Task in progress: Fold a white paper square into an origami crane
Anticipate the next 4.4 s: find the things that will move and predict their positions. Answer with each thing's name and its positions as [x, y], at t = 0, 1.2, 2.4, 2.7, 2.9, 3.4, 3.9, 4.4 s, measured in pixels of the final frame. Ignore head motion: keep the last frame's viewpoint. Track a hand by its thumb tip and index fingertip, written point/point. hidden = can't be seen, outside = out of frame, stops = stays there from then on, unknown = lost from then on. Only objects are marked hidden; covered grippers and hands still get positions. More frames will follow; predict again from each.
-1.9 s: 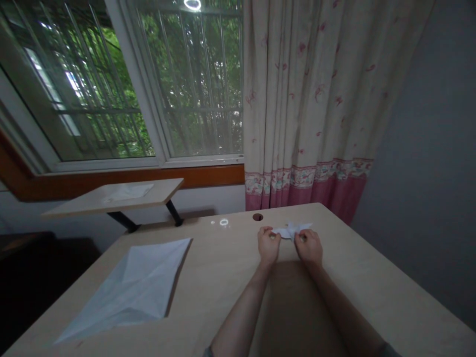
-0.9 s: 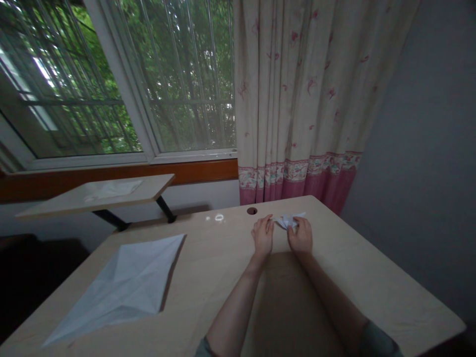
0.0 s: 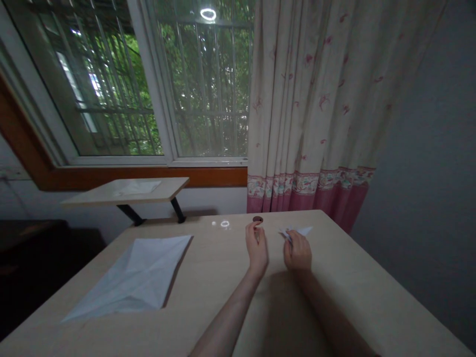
creased white paper square: [141, 272] [139, 275] [177, 252] [208, 252] [221, 265] [232, 274] stops
left hand: [259, 229]/[261, 224] [180, 258]/[173, 255] [192, 267]/[203, 253] [215, 284]/[228, 271] [229, 297]/[240, 288] [221, 266]/[227, 253] [212, 263]/[206, 247] [212, 269]/[212, 252]
right hand: [287, 240]/[285, 232] [222, 271]/[213, 271] [242, 257]/[238, 253] [259, 261]/[253, 259] [265, 253]/[261, 250] [264, 250]/[265, 246] [259, 257]/[262, 246] [262, 261]/[261, 247]

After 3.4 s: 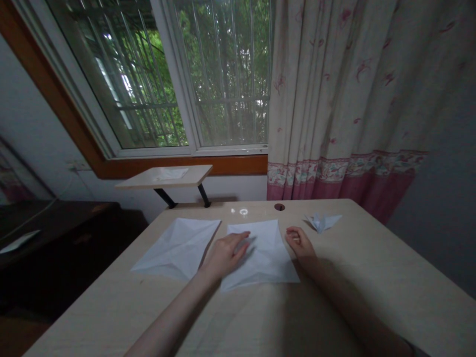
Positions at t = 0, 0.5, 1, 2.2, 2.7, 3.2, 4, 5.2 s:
creased white paper square: [257, 253] [257, 253] [258, 255] [259, 251] [260, 254] [261, 262] [261, 267] [261, 267]
left hand: [246, 246]/[251, 235] [236, 243]/[230, 229] [237, 248]/[236, 233] [232, 240]/[216, 218] [212, 234]/[227, 223] [220, 237]/[242, 245] [253, 268]/[260, 256] [261, 274]/[261, 251]
right hand: [287, 235]/[287, 231] [281, 241]/[283, 231] [284, 245]/[283, 232] [290, 239]/[287, 230] [309, 230]/[288, 238] [302, 233]/[282, 239] [275, 271]/[265, 259] [266, 276]/[263, 252]

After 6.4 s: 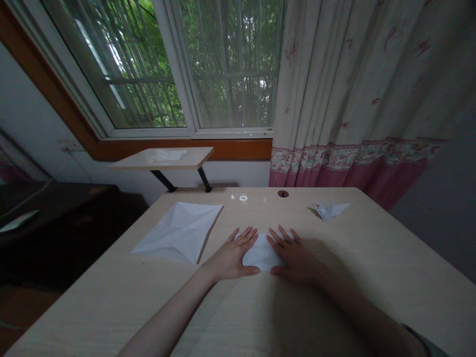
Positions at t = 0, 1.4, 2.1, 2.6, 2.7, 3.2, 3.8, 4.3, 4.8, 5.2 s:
right hand: [271, 275]/[267, 238] [271, 273]/[267, 239] [286, 244]/[275, 239] [287, 243]/[278, 238] [286, 242]/[279, 239] [282, 239]/[274, 223] [277, 242]/[271, 230] [285, 233]/[288, 221] [291, 229]/[294, 232] [291, 229]/[292, 231]

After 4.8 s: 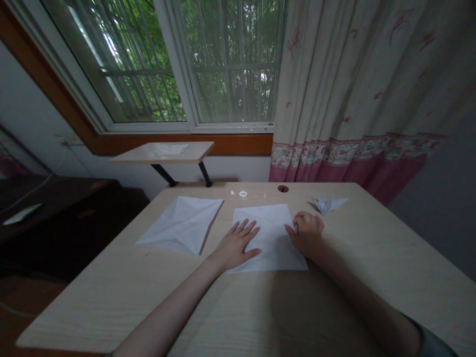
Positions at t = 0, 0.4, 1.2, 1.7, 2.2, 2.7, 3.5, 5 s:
creased white paper square: [266, 236] [267, 237] [265, 245] [253, 247] [247, 248] [251, 248] [258, 248] [258, 251]
left hand: [261, 253]/[261, 230] [263, 266]/[261, 230] [259, 255]/[260, 226] [246, 225]/[248, 210] [231, 218]/[236, 207] [246, 235]/[254, 232] [255, 249]/[262, 235] [257, 254]/[263, 237]
right hand: [290, 223]/[294, 225] [290, 222]/[291, 225] [285, 224]/[280, 227] [274, 245]/[266, 226] [263, 265]/[254, 245] [265, 258]/[257, 249] [279, 240]/[277, 242] [278, 248]/[279, 256]

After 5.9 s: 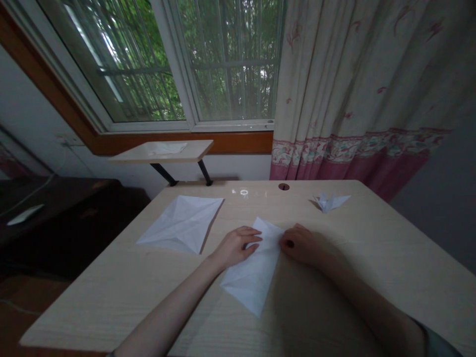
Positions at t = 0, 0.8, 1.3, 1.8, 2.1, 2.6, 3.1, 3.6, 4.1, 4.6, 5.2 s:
creased white paper square: [257, 262] [258, 261] [257, 256] [257, 245] [257, 243] [256, 242] [252, 240] [252, 240] [261, 242] [268, 241] [271, 240]
left hand: [258, 246]/[265, 243] [257, 247]/[265, 239] [257, 242]/[262, 231] [245, 227]/[247, 217] [239, 229]/[246, 217] [239, 230]/[247, 218] [242, 227]/[247, 211] [240, 220]/[241, 209] [258, 242]/[266, 230] [264, 258]/[273, 244] [256, 244]/[266, 238]
right hand: [285, 243]/[286, 251] [290, 231]/[291, 237] [282, 234]/[279, 236] [275, 248]/[264, 242] [276, 246]/[265, 238] [275, 247]/[265, 238] [274, 254]/[263, 238] [278, 241]/[267, 229] [291, 230]/[283, 214] [298, 225]/[285, 217] [304, 220]/[292, 225]

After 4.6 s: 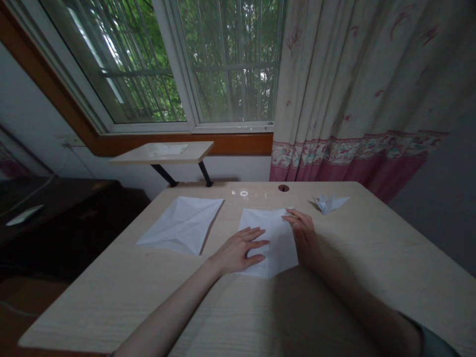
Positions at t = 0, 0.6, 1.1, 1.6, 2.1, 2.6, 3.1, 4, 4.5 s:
left hand: [263, 260]/[272, 245] [256, 246]/[266, 239] [248, 233]/[251, 223] [248, 233]/[253, 224] [242, 228]/[254, 218] [245, 227]/[247, 209] [247, 227]/[253, 218] [247, 227]/[259, 226] [264, 249]/[271, 239]
right hand: [298, 226]/[284, 219] [304, 222]/[292, 227] [278, 242]/[272, 243] [275, 247]/[267, 246] [274, 252]/[264, 243] [274, 253]/[264, 241] [279, 238]/[272, 230] [299, 220]/[294, 210] [295, 221]/[285, 215]

